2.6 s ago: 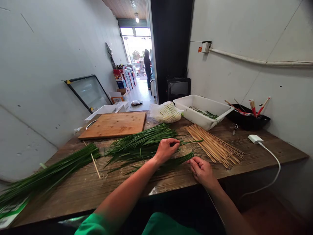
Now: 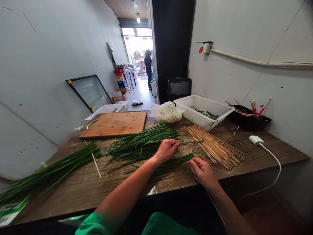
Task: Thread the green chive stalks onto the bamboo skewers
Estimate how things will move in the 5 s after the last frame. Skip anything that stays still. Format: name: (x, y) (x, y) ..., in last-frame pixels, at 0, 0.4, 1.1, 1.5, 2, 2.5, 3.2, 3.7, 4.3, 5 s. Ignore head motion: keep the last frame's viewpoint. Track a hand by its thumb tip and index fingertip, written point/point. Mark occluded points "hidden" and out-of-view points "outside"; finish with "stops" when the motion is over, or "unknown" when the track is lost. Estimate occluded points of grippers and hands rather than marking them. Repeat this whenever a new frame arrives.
left hand: (180, 143)/(180, 150) (180, 143)/(179, 150) (180, 142)/(181, 148) (180, 143)/(181, 149) (180, 143)/(181, 149) (180, 143)/(182, 148) (180, 144)/(182, 148) (181, 148)/(184, 149) (174, 147)/(174, 149) (176, 145)/(177, 145)

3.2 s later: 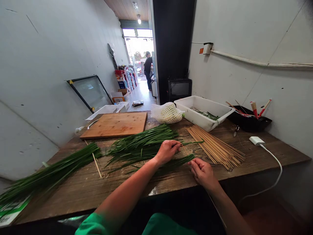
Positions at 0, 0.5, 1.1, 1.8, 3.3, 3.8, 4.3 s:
left hand: (181, 144)/(182, 149) (182, 149)/(185, 150) (174, 148)/(174, 150) (176, 145)/(178, 145) (179, 145)/(182, 145) (180, 149)/(183, 150) (173, 148)/(173, 149)

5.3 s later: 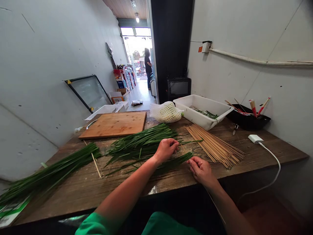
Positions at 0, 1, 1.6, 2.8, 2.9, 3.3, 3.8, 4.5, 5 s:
left hand: (179, 143)/(180, 148) (175, 145)/(177, 146) (177, 146)/(178, 147) (181, 148)/(184, 150) (176, 143)/(177, 145) (165, 150)/(164, 150) (166, 149)/(167, 151) (177, 144)/(179, 145) (178, 144)/(180, 145)

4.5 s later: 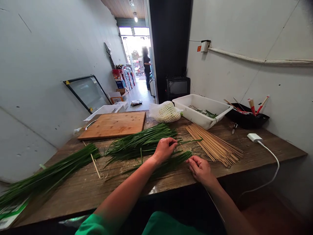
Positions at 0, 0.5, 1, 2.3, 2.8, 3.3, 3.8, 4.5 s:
left hand: (177, 144)/(178, 145) (178, 144)/(179, 145) (181, 149)/(184, 151) (173, 144)/(175, 144) (174, 143)/(178, 143) (175, 143)/(178, 144) (176, 143)/(179, 143) (177, 146)/(180, 144)

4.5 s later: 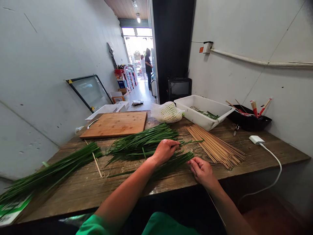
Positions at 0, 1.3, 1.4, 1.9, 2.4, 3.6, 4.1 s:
left hand: (178, 146)/(182, 144) (172, 149)/(170, 149) (172, 149)/(170, 150) (171, 149)/(171, 151) (175, 144)/(178, 143) (179, 145)/(180, 153) (180, 144)/(182, 149)

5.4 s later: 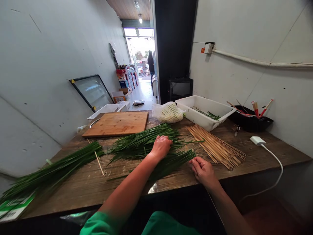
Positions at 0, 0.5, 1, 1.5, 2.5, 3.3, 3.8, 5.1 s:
left hand: (171, 147)/(171, 147) (173, 142)/(175, 144) (179, 143)/(181, 143) (180, 144)/(183, 146) (181, 144)/(183, 145) (180, 145)/(184, 144) (183, 152)/(188, 151) (181, 144)/(183, 146)

